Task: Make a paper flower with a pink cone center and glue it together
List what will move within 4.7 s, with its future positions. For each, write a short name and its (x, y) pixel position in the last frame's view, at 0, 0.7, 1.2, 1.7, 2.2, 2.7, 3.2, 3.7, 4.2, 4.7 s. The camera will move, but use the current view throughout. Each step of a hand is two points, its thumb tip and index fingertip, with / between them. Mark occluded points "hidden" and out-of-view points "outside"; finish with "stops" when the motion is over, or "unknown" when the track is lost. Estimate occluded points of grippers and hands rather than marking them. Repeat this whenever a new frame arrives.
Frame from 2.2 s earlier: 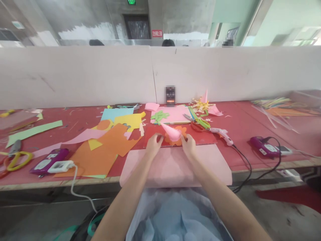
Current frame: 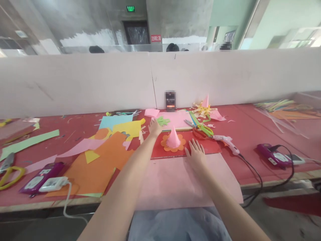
bunch of green paper strips: (162, 121) (163, 122) (161, 122) (159, 132) (155, 144) (162, 152) (162, 150) (162, 151) (159, 148) (158, 149)
left hand: (163, 126)/(156, 119) (156, 127)/(157, 127) (153, 127)/(155, 126) unknown
right hand: (187, 148)/(189, 142) (187, 148)/(189, 141) (187, 148)/(188, 142) (187, 148)/(188, 142) (187, 149)/(188, 142) (188, 149)/(189, 142) (188, 148)/(189, 142) (187, 149)/(188, 141) (186, 150)/(183, 144) (203, 144)/(200, 140)

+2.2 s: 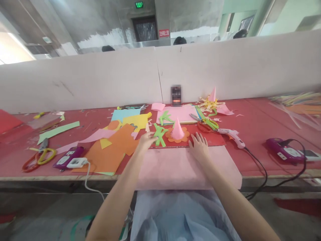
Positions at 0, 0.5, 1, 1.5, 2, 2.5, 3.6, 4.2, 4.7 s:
pink hot glue gun: (232, 135) (232, 135) (232, 135) (232, 135) (232, 135) (232, 135) (219, 123) (199, 135) (197, 136)
bunch of green paper strips: (160, 135) (165, 141) (166, 140) (166, 141) (163, 139) (162, 140) (160, 141) stops
left hand: (158, 138)/(156, 133) (161, 142)/(161, 137) (166, 146)/(167, 137) (171, 149)/(171, 138) (171, 148)/(171, 137) (174, 150)/(175, 142) (175, 151)/(175, 140) (176, 151)/(176, 142) (176, 152)/(177, 142)
right hand: (191, 141)/(192, 135) (191, 141)/(192, 135) (192, 140)/(193, 134) (191, 140)/(192, 134) (189, 142)/(187, 136) (207, 136)/(204, 132) (217, 129)/(224, 127) (198, 141)/(203, 135) (198, 142)/(201, 136)

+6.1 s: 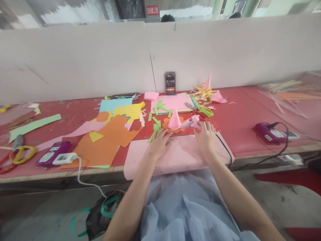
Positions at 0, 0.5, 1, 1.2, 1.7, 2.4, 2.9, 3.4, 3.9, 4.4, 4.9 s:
pink hot glue gun: (193, 123) (207, 122) stops
green paper strip: hidden hidden hidden hidden (171, 125) (175, 132) (176, 133) (176, 134) (177, 135) stops
left hand: (171, 141)/(172, 133) (157, 134)/(156, 130) (153, 135)/(152, 135) (154, 134)/(154, 133) (169, 130)/(170, 129) (175, 136)/(176, 134) stops
right hand: (197, 129)/(198, 123) (207, 127)/(213, 122) (202, 129)/(200, 123) (201, 128)/(198, 123) (192, 128)/(189, 125) (179, 133)/(178, 132) (181, 131)/(179, 131) (181, 133)/(178, 131) stops

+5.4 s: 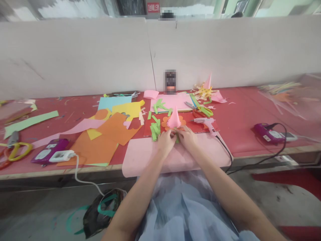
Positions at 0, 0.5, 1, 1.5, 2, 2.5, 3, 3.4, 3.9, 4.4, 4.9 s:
green paper strip: (177, 137) (177, 137) (176, 137) (176, 134) (175, 136) (176, 135) (169, 127) (167, 128) (165, 130) stops
left hand: (174, 136)/(176, 134) (174, 136)/(175, 133) (169, 132)/(169, 130) (168, 132)/(169, 130) (169, 132)/(170, 130) (176, 109)/(174, 107) (175, 103)/(176, 104) (174, 107)/(175, 105) (148, 128)/(148, 127) (153, 131)/(150, 127) (154, 127)/(151, 121)
right hand: (179, 133)/(174, 130) (180, 134)/(175, 129) (180, 135)/(175, 130) (179, 136)/(173, 135) (190, 130)/(184, 126) (193, 130)/(187, 127) (193, 129)/(188, 127) (192, 130)/(186, 128) (189, 132)/(183, 131) (188, 132)/(182, 131) (202, 126)/(197, 122)

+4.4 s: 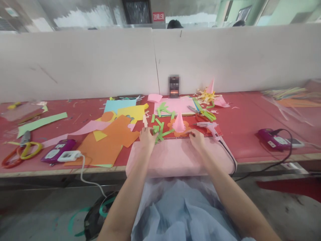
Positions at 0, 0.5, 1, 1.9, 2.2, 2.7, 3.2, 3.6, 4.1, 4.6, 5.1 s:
pink hot glue gun: (210, 127) (210, 126) (211, 126) (198, 125) (199, 124) (199, 125) (199, 126) (199, 126) (199, 125) (197, 127) (196, 127)
left hand: (157, 133)/(154, 130) (158, 130)/(155, 124) (165, 135)/(165, 127) (162, 134)/(165, 127) (159, 131)/(161, 125) (166, 136)/(167, 132) (164, 136)/(167, 130) (163, 135)/(166, 129) (176, 121)/(176, 112) (181, 121)/(179, 113) (178, 127)/(176, 119)
right hand: (192, 135)/(186, 134) (205, 130)/(201, 125) (208, 129)/(215, 127) (198, 131)/(203, 127) (199, 131)/(204, 128) (198, 131)/(204, 127) (198, 131)/(203, 127) (198, 131)/(203, 128) (198, 131)/(203, 127) (197, 132)/(201, 128) (197, 132)/(200, 129)

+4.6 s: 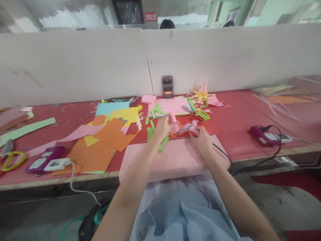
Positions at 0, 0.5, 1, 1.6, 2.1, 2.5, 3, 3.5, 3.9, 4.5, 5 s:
pink hot glue gun: (192, 127) (190, 128) (190, 127) (202, 124) (201, 127) stops
green paper strip: (164, 144) (164, 144) (164, 144) (164, 144) (164, 144) (163, 144) (163, 144) (164, 144) (171, 128) (181, 135) (180, 137)
left hand: (175, 122)/(173, 115) (172, 129)/(170, 121) (173, 128)/(170, 120) (172, 129)/(170, 121) (162, 131)/(163, 130) (161, 150)/(161, 147) (161, 151)/(160, 147) (161, 151)/(161, 148) (170, 137)/(168, 137) (178, 137)/(179, 138) (178, 138)/(179, 139)
right hand: (192, 133)/(196, 129) (192, 133)/(194, 129) (192, 132)/(194, 128) (200, 129)/(206, 125) (202, 130)/(204, 124) (196, 131)/(194, 128) (182, 137)/(183, 144) (184, 137)/(183, 141) (183, 131)/(184, 139) (182, 132)/(183, 136) (183, 131)/(182, 134)

